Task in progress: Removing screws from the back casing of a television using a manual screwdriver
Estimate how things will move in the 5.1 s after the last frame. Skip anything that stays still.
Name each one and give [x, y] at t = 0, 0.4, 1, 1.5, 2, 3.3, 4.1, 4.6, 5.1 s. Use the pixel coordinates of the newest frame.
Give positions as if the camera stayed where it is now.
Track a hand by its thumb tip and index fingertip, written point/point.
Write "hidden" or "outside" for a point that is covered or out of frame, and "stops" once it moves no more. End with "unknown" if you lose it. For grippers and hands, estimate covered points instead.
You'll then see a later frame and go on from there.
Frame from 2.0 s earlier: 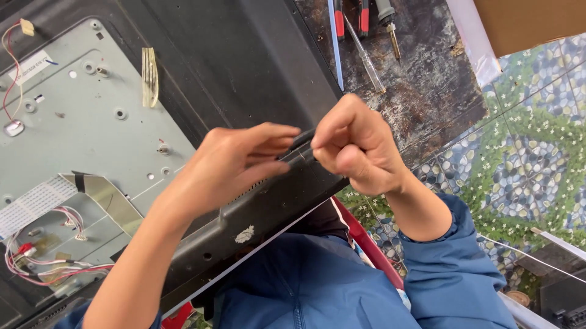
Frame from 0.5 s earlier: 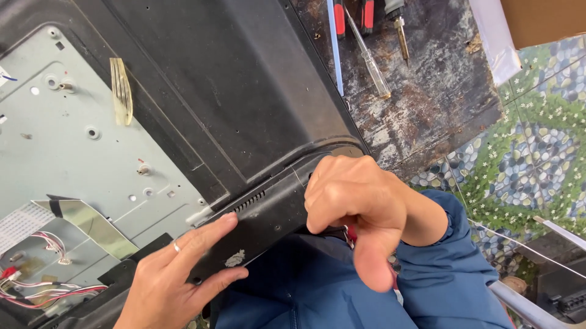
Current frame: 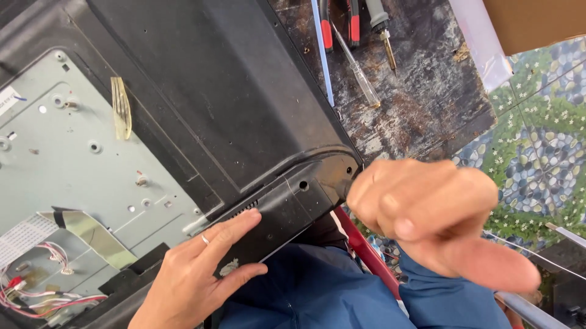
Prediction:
black-handled screwdriver: hidden [329, 158] [320, 192] [314, 214] [315, 289] [199, 318] outside outside outside
left hand: [263, 268]/[253, 216] [268, 263]/[257, 210] [260, 258]/[254, 207] [137, 294]/[110, 266] [169, 317]/[131, 308] [160, 323]/outside outside outside outside
right hand: [520, 274]/[399, 219] [479, 222]/[366, 203] [340, 279]/[291, 247] [332, 206]/[316, 191] outside/[374, 312] outside/[235, 316] outside outside outside

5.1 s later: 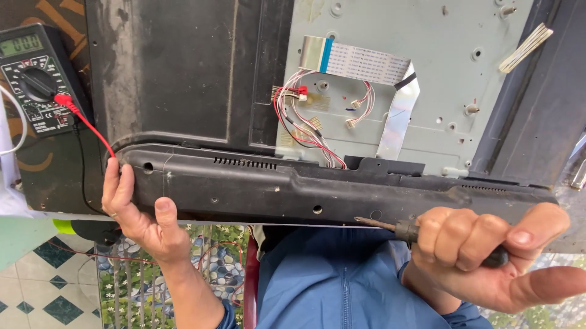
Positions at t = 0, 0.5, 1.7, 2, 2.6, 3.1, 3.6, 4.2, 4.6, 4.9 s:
black-handled screwdriver: [423, 236] [399, 235] [356, 262] [433, 276] outside [581, 213] [406, 214] [171, 165] [111, 164] [82, 187]
left hand: [159, 201]/[128, 170] [160, 198]/[128, 167] [126, 185]/[121, 152] [111, 190]/[125, 154] [122, 184]/[115, 148] [139, 196]/[138, 171] [130, 208]/[124, 189] [141, 205]/[117, 195] stops
right hand: [581, 281]/[512, 253] [547, 295]/[473, 253] [335, 280]/[374, 282] [430, 274]/[459, 286] outside outside [438, 226]/[456, 211] [195, 174]/[191, 141] [128, 179]/[112, 145] [107, 184]/[61, 192]

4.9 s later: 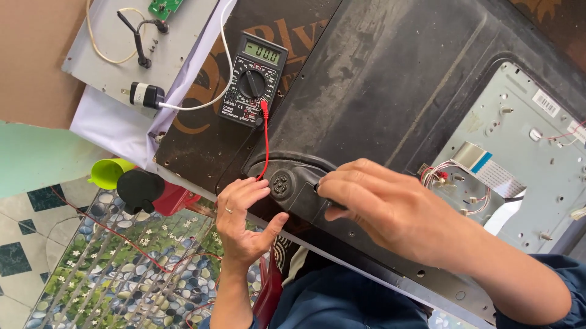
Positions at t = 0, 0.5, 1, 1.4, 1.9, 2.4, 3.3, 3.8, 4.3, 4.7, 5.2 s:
black-handled screwdriver: [331, 195] [338, 194] [347, 203] [368, 188] [362, 182] [323, 168] [349, 177] [364, 182] [378, 173] [340, 173] [339, 182]
left hand: [286, 212]/[267, 192] [285, 209]/[278, 191] [285, 208]/[276, 192] [285, 212]/[277, 193] [282, 216]/[277, 196] [281, 214]/[276, 195] [306, 184]/[318, 166] [289, 177]/[294, 155] [271, 181]/[270, 157] [276, 180]/[276, 156] [316, 199]/[328, 171]
right hand: [343, 198]/[325, 194] [346, 205]/[326, 192] [350, 223]/[343, 198] [383, 211]/[374, 176] [370, 206]/[363, 172] [344, 204]/[318, 195] [327, 192]/[334, 199] [357, 199]/[373, 177] [375, 187]/[386, 165] [342, 200]/[344, 184] [337, 205]/[334, 206]

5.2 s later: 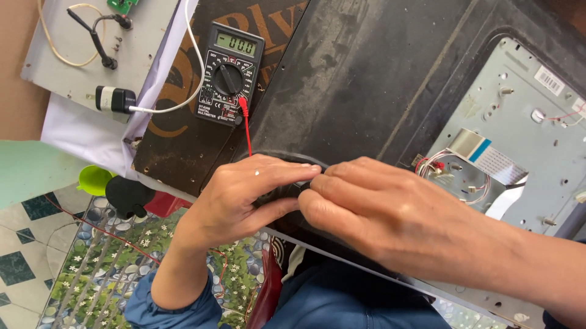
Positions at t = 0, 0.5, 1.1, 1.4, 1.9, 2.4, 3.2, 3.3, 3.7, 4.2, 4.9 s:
left hand: [302, 200]/[312, 171] [310, 191]/[312, 171] [317, 197]/[307, 185] [302, 189]/[291, 190] [313, 193]/[293, 186] [299, 193]/[293, 188] [308, 193]/[306, 180] [309, 191]/[302, 177] [307, 186]/[293, 177] [313, 189]/[289, 189] [307, 181]/[291, 186]
right hand: [319, 211]/[316, 211] [303, 230]/[330, 182] [343, 188]/[318, 203] [349, 189]/[316, 215] [318, 189]/[315, 202] [344, 208]/[304, 232] [339, 212]/[296, 221] [346, 214]/[305, 228] [330, 197]/[306, 205] [319, 214]/[313, 215] [333, 191]/[319, 196]

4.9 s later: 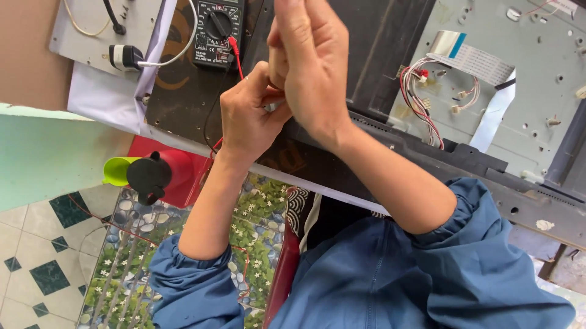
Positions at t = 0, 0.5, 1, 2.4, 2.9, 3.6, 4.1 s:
left hand: [294, 93]/[279, 95] [304, 97]/[293, 98] [303, 97]/[283, 91] [292, 101]/[272, 101] [296, 99]/[281, 97] [300, 93]/[282, 94] [299, 98]/[284, 91]
right hand: outside/[289, 44] [270, 16]/[281, 46] [267, 5]/[288, 45] [271, 33]/[276, 52] [243, 44]/[266, 37] [321, 73]/[286, 83] [316, 78]/[287, 79]

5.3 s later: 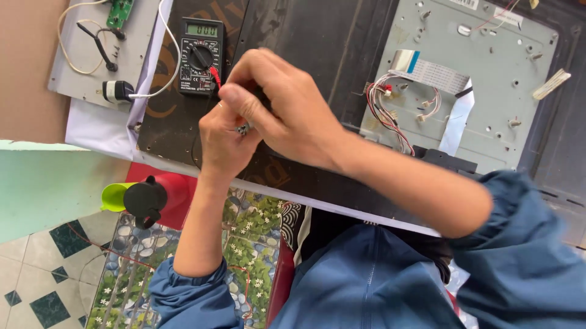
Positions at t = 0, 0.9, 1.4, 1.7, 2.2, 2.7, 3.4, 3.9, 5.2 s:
black-handled screwdriver: hidden [301, 6] [351, 80] [290, 39] [250, 47] hidden hidden hidden [294, 72]
left hand: [261, 117]/[254, 97] [267, 153]/[256, 105] [269, 145]/[258, 113] [270, 145]/[258, 112] [265, 143]/[256, 111] [261, 144]/[254, 110] [259, 143]/[253, 108] [267, 119]/[260, 121] [256, 128]/[258, 107]
right hand: [232, 88]/[240, 94] outside/[340, 34] [381, 64]/[397, 75] [325, 2]/[327, 20] [241, 43]/[242, 73] [230, 78]/[245, 109] [237, 100]/[250, 119] [240, 103]/[267, 92] [294, 75]/[311, 68]

